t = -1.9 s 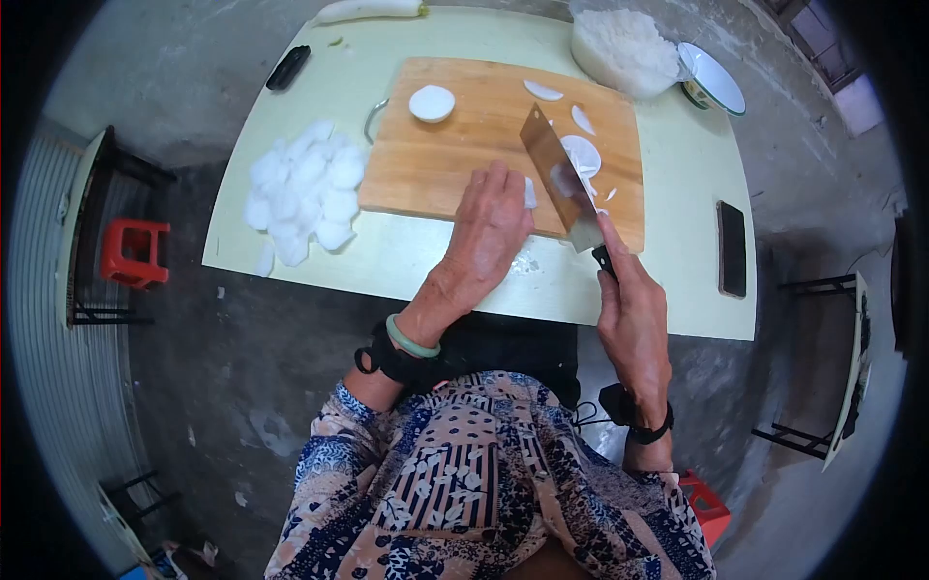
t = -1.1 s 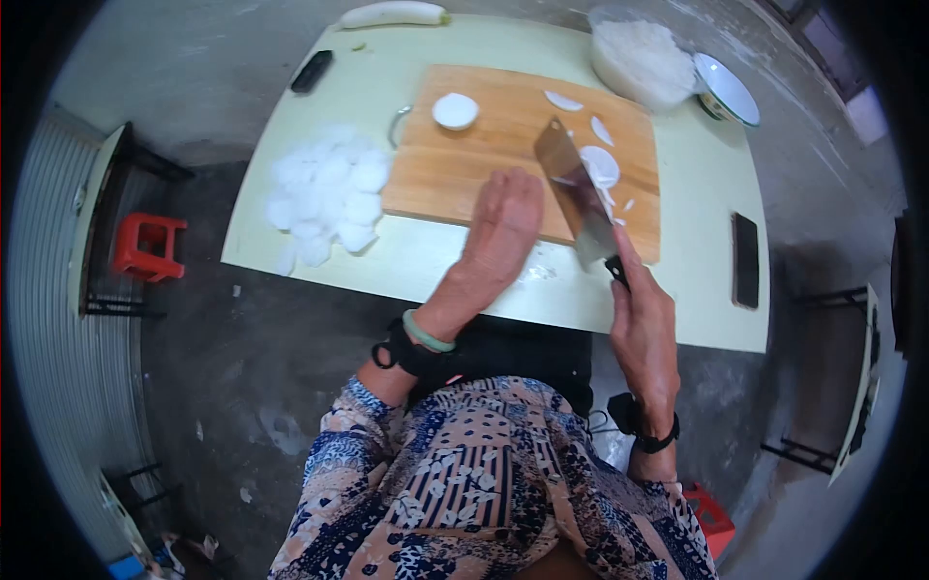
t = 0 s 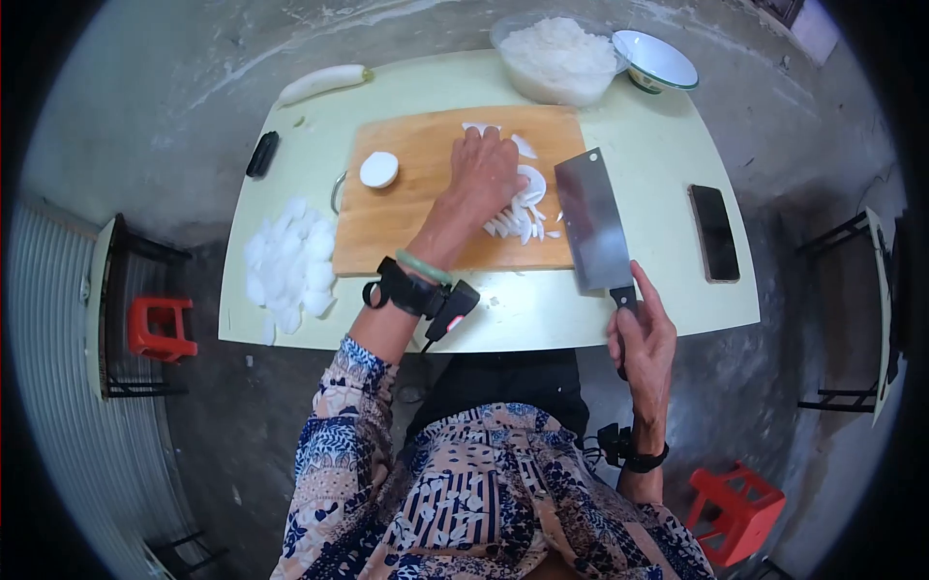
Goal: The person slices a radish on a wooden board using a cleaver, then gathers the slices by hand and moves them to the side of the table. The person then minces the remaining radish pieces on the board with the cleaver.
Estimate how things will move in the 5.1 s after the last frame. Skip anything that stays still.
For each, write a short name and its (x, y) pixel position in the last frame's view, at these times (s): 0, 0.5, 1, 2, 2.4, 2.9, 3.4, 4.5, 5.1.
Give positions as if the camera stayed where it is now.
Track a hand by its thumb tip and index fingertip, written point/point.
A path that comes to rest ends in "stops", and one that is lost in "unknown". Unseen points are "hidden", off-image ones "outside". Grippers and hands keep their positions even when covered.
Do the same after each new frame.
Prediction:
steel cleaver with black handle: (597, 229) (593, 226) (552, 224) (480, 253) (512, 218) (504, 225) (505, 225) (496, 221) (491, 221)
round white radish slice: (528, 184) (510, 152) (466, 164) (397, 175) (450, 237) (477, 256) (473, 254) (472, 246) (468, 242)
left hand: (516, 176)/(506, 159) (501, 161)/(487, 146) (464, 173)/(452, 171) (398, 181)/(386, 178) (437, 229)/(430, 226) (474, 268)/(463, 250) (462, 263)/(459, 245) (485, 264)/(475, 238) (482, 263)/(478, 240)
right hand: (621, 311)/(632, 266) (618, 315)/(631, 264) (583, 317)/(596, 262) (543, 318)/(529, 267) (572, 294)/(560, 238) (563, 319)/(550, 257) (570, 307)/(550, 247) (560, 299)/(539, 242) (554, 301)/(533, 241)

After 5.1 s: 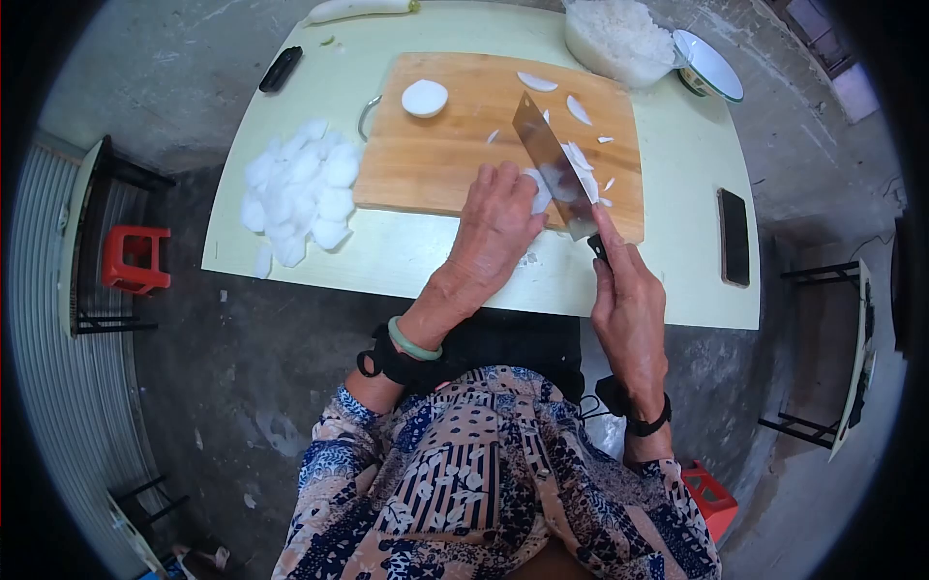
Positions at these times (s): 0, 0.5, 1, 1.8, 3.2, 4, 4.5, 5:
steel cleaver with black handle: (557, 174) (573, 156) (577, 173) (579, 179) (577, 177) (666, 190) (643, 183) (658, 168)
round white radish slice: (534, 190) (537, 188) (534, 195) (490, 200) hidden hidden hidden hidden
left hand: (528, 216)/(532, 191) (515, 216)/(527, 200) (514, 228)/(528, 198) (480, 208)/(483, 192) (261, 256)/(246, 247) (523, 174)/(499, 129) (582, 184)/(581, 136) (524, 99)/(539, 83)
right hand: (603, 269)/(601, 204) (615, 261)/(621, 196) (617, 268)/(622, 205) (624, 271)/(623, 214) (623, 265)/(622, 210) (680, 285)/(691, 240) (665, 283)/(670, 227) (676, 279)/(695, 219)

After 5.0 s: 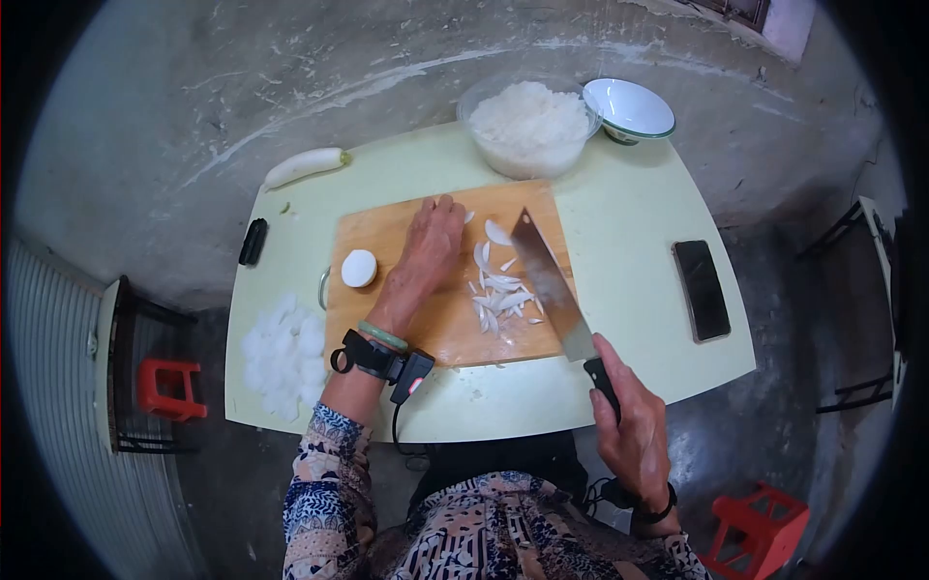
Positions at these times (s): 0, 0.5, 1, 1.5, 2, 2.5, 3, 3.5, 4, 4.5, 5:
steel cleaver with black handle: (555, 291) (515, 351) (422, 349) (476, 316) (452, 322) (455, 291) (437, 314) (434, 296) (431, 291) (433, 296) (423, 286)
half-moon radish slice: (466, 216) (418, 223) (352, 233) (451, 322) stops
left hand: (448, 236)/(459, 214) (460, 229)/(456, 210) (333, 232)/(344, 223) (443, 329)/(447, 305) (436, 332)/(428, 320) (436, 335)/(428, 323) (429, 333)/(425, 319) (430, 329)/(425, 315) (435, 325)/(429, 315) (431, 314)/(427, 307) (436, 315)/(432, 303)
right hand: (600, 393)/(603, 333) (567, 434)/(555, 381) (484, 409)/(471, 357) (536, 394)/(525, 339) (519, 397)/(497, 344) (533, 377)/(504, 326) (498, 384)/(474, 334) (500, 360)/(477, 313) (492, 354)/(467, 312) stops

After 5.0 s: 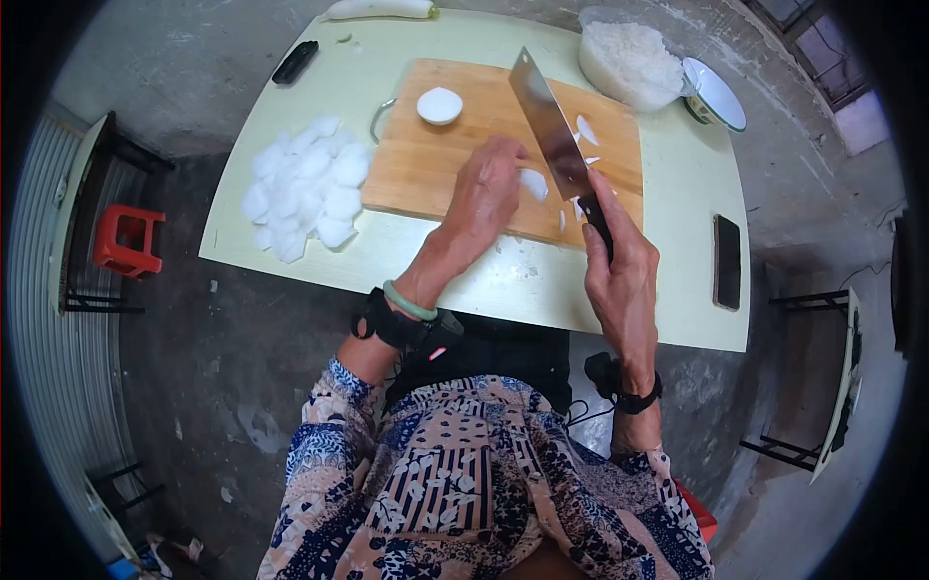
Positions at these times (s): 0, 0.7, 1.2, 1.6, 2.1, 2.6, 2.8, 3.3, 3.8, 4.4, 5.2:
steel cleaver with black handle: (555, 133) (558, 131) (560, 138) (557, 146) (659, 184) (631, 190) (658, 200) (665, 215) (658, 218) (661, 207) (650, 182)
bunch of thin radish strips: (582, 203) (582, 203) (582, 203) (582, 203) (582, 203) (582, 203) (607, 188) (605, 175) (624, 181) (609, 165) (591, 161)
left hand: (519, 176)/(524, 162) (524, 201)/(521, 179) (514, 193)/(514, 183) (511, 191)/(522, 178) (328, 174)/(331, 142) (558, 246)/(576, 186) (582, 235)/(614, 196) (597, 175)/(603, 160) (586, 215)/(606, 188) (590, 194)/(603, 152) (587, 185)/(587, 141)
right hand: (592, 229)/(595, 173) (591, 225)/(596, 170) (591, 218)/(597, 164) (588, 220)/(591, 169) (671, 272)/(685, 228) (642, 281)/(657, 233) (663, 288)/(680, 245) (669, 298)/(682, 260) (663, 299)/(678, 263) (669, 288)/(679, 252) (662, 266)/(674, 225)

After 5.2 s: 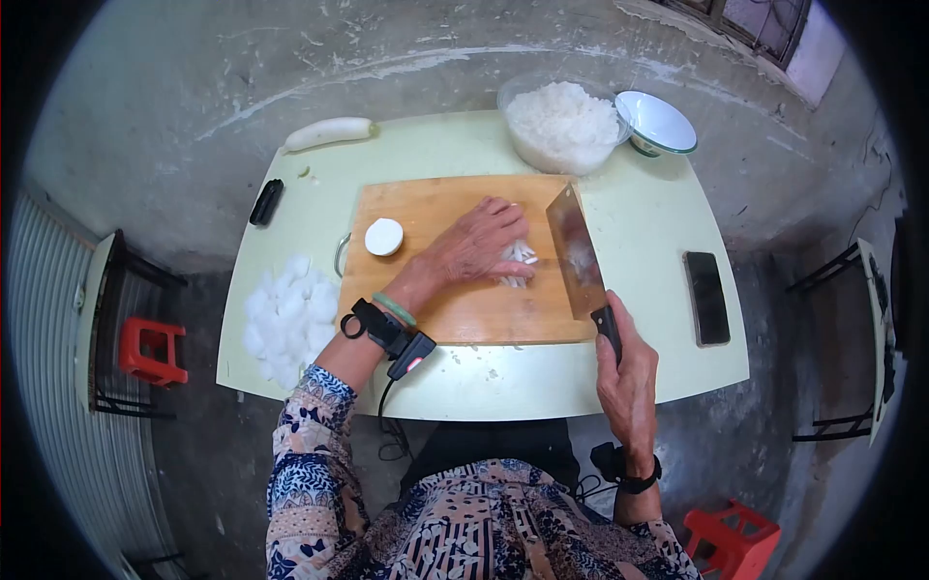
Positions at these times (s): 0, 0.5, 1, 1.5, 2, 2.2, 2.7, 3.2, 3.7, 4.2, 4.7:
steel cleaver with black handle: (579, 260) (583, 263) (546, 274) (521, 239) (506, 237) (506, 227) (489, 214) (476, 220) (477, 221) (479, 225) (471, 224)
bunch of thin radish strips: (515, 260) (515, 273) (513, 268) (492, 248) (487, 255) (490, 253) (480, 240) (481, 245) (476, 247) stops
left hand: (528, 276)/(521, 232) (524, 302)/(527, 247) (524, 279)/(515, 256) (498, 248)/(486, 229) (488, 235)/(480, 222) (495, 245)/(491, 237) (491, 249)/(478, 228) (480, 242)/(474, 234) stops
right hand: (608, 339)/(614, 294) (603, 349)/(612, 297) (580, 356)/(581, 301) (564, 321)/(559, 264) (557, 310)/(544, 253) (556, 301)/(546, 247) (540, 288)/(524, 233) (529, 285)/(509, 231) (531, 289)/(509, 229) (539, 296)/(518, 234) (526, 289)/(505, 230)

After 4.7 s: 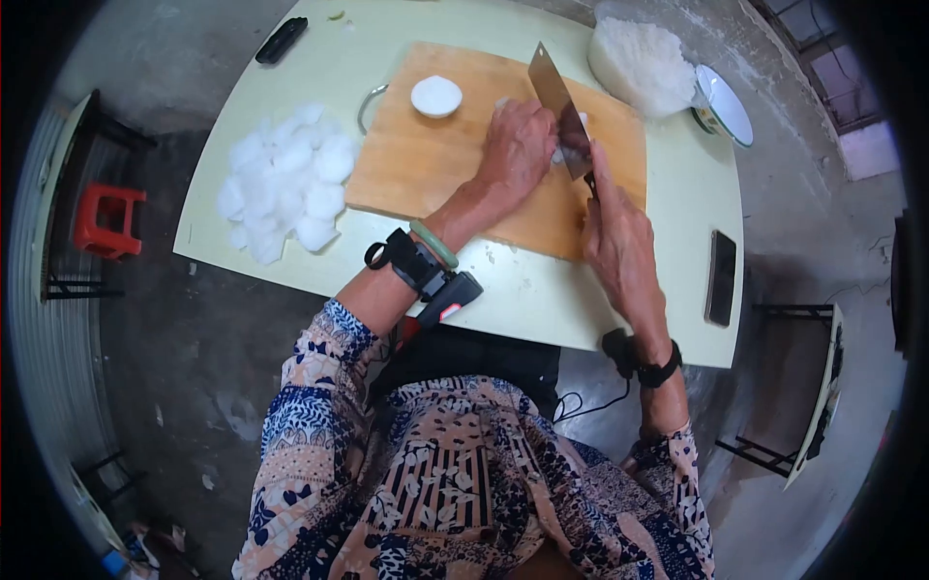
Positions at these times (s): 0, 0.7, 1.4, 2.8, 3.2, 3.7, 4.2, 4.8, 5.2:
steel cleaver with black handle: (563, 119) (585, 138) (589, 124) (579, 103) (567, 113) (567, 120) (575, 116) (581, 107) (571, 97)
left hand: (551, 139)/(548, 134) (549, 133)/(541, 128) (549, 132)/(541, 130) (538, 127)/(535, 124) (527, 106)/(528, 103) (526, 130)/(535, 114) (529, 127)/(524, 128) (546, 152)/(542, 125) (549, 149)/(543, 129)
right hand: (597, 208)/(603, 140) (616, 225)/(625, 162) (622, 220)/(628, 155) (609, 202)/(620, 133) (602, 202)/(607, 138) (601, 204)/(609, 143) (607, 206)/(614, 146) (612, 199)/(622, 136) (609, 191)/(613, 124)

